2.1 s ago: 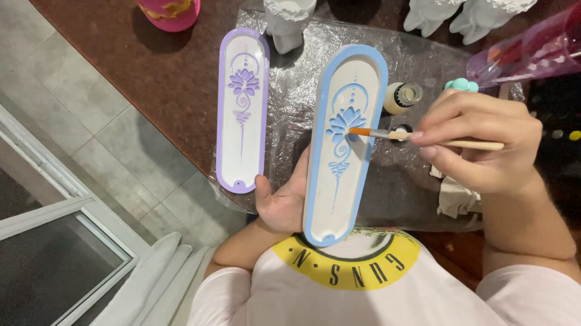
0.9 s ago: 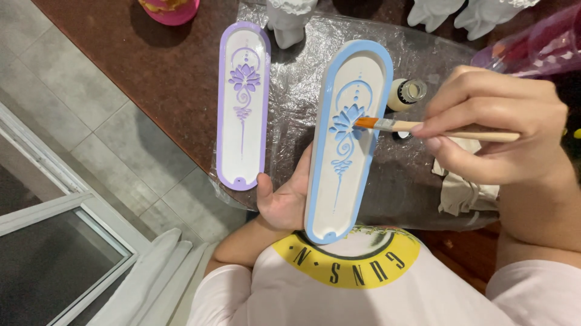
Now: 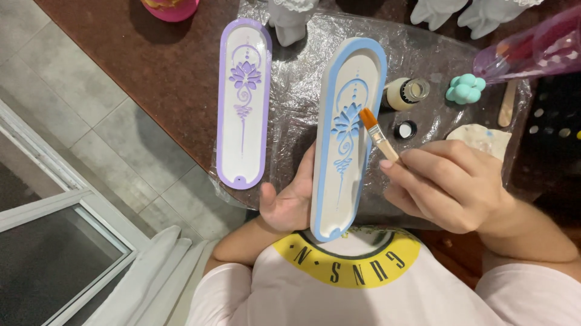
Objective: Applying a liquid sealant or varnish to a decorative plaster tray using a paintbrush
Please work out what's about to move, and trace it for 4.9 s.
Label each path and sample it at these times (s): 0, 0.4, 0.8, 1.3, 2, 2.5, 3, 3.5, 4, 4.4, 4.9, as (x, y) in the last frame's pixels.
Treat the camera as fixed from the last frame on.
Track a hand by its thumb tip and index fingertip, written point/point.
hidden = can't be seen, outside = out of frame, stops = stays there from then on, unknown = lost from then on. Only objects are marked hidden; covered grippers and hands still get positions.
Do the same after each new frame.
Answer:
wooden-handled paintbrush: (398, 163) (401, 161) (408, 165) (421, 153) (424, 156) (395, 165) (396, 167) (404, 164) (451, 146) (417, 140) (397, 141)
left hand: (266, 184)/(331, 132) (270, 187)/(330, 136) (272, 188)/(329, 139) (272, 189)/(331, 137) (270, 185)/(333, 134) (274, 187)/(335, 135) (275, 188)/(335, 136) (274, 187)/(333, 137) (267, 181)/(332, 134) (261, 165)/(332, 131) (263, 166)/(330, 131)
right hand: (392, 174)/(390, 162) (396, 182)/(394, 164) (398, 167)/(396, 166) (416, 157)/(415, 147) (419, 158)/(417, 153) (392, 176)/(383, 163) (390, 181)/(383, 163) (398, 174)/(392, 163) (450, 157)/(449, 137) (418, 141)/(412, 132) (396, 144)/(389, 132)

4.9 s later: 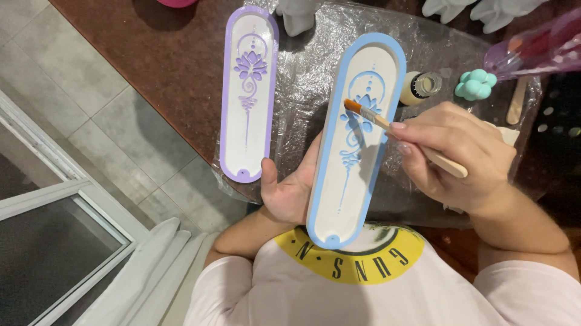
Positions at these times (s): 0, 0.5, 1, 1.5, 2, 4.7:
blue-rimmed plaster tray: (356, 140) (356, 138) (350, 127) (321, 107) (311, 110) (308, 94)
wooden-handled paintbrush: (404, 137) (420, 137) (561, 170) (493, 189) (482, 192) (523, 162)
left hand: (267, 160)/(335, 126) (267, 161)/(337, 122) (272, 140)/(332, 111) (260, 107)/(313, 91) (262, 110)/(305, 84) unknown
right hand: (404, 140)/(396, 127) (422, 135)/(414, 128) (578, 180)/(556, 176) (504, 191)/(501, 188) (496, 194)/(489, 189) (487, 187)/(483, 163)

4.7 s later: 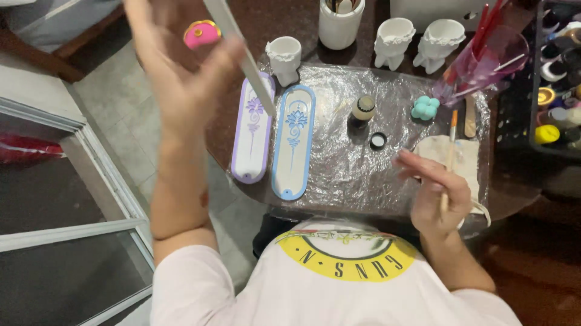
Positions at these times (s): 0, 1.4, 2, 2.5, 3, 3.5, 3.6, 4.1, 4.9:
mint-rimmed plaster tray: hidden (345, 143) (337, 155) (338, 158) (339, 159) (341, 159) (339, 160) stops
wooden-handled paintbrush: (449, 163) (465, 151) (400, 79) (395, 83) (404, 80) (378, 180) (367, 193) (363, 200) (364, 202)
right hand: (429, 187)/(423, 169) (453, 159)/(453, 131) (394, 72)/(397, 96) (389, 75)/(394, 97) (424, 64)/(438, 74) (380, 172)/(380, 178) (367, 183)/(367, 187) (361, 192)/(365, 198) (360, 194)/(360, 197)

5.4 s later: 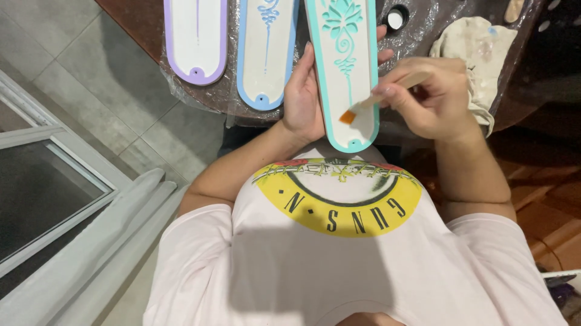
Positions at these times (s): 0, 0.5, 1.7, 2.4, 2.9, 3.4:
mint-rimmed plaster tray: (344, 51) (345, 53) (344, 52) (320, 18) (326, 2) (329, 9)
wooden-handled paintbrush: (383, 94) (371, 117) (382, 134) (506, 1) (353, 64) outside
left hand: (313, 44)/(366, 24) (314, 44)/(369, 26) (311, 44)/(365, 23) (280, 12)/outside outside outside
right hand: (380, 89)/(379, 93) (368, 108)/(368, 108) (387, 151)/(379, 138) outside (345, 57)/(346, 54) outside

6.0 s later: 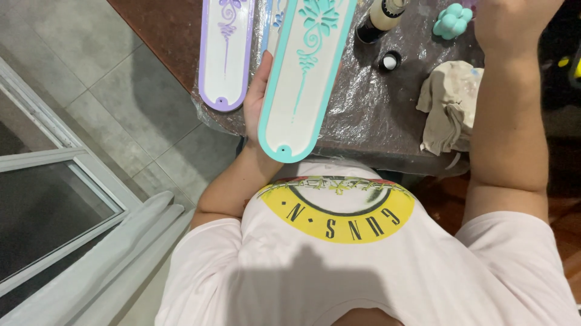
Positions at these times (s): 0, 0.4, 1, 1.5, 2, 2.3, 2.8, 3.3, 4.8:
mint-rimmed plaster tray: (309, 54) (314, 42) (317, 49) (307, 49) (305, 48) (310, 50) (312, 49) (315, 45) (329, 60)
wooden-handled paintbrush: hidden hidden (354, 97) (365, 102) (358, 98) (359, 80) (370, 69) (394, 23) (406, 72)
left hand: (264, 52)/(319, 37) (276, 41)/(316, 31) (279, 38)/(315, 32) (268, 42)/(306, 35) (264, 43)/(305, 36) (270, 44)/(315, 32) (271, 43)/(312, 26) (275, 44)/(314, 33) (286, 60)/(329, 53)

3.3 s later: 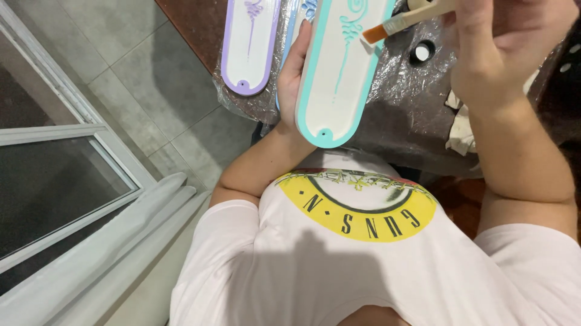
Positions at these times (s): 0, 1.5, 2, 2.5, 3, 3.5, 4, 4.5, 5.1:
mint-rimmed plaster tray: (350, 29) (362, 46) (362, 47) (364, 52) (361, 48) (355, 45) (355, 44) (361, 49) (365, 52)
wooden-handled paintbrush: (440, 7) (450, 60) (451, 61) (438, 73) (420, 82) (392, 91) (375, 168) (421, 65) (488, 12)
left hand: (308, 26)/(350, 15) (316, 45)/(363, 39) (317, 45)/(363, 41) (319, 48)/(365, 46) (316, 46)/(358, 45) (315, 47)/(356, 44) (312, 46)/(358, 41) (313, 46)/(359, 40) (317, 53)/(360, 48)
right hand: outside/(457, 22) (469, 56)/(460, 47) (460, 57)/(448, 52) (439, 72)/(429, 71) (437, 79)/(423, 80) (379, 131)/(401, 92) (373, 206)/(382, 170) (446, 80)/(438, 58) (517, 3)/(493, 7)

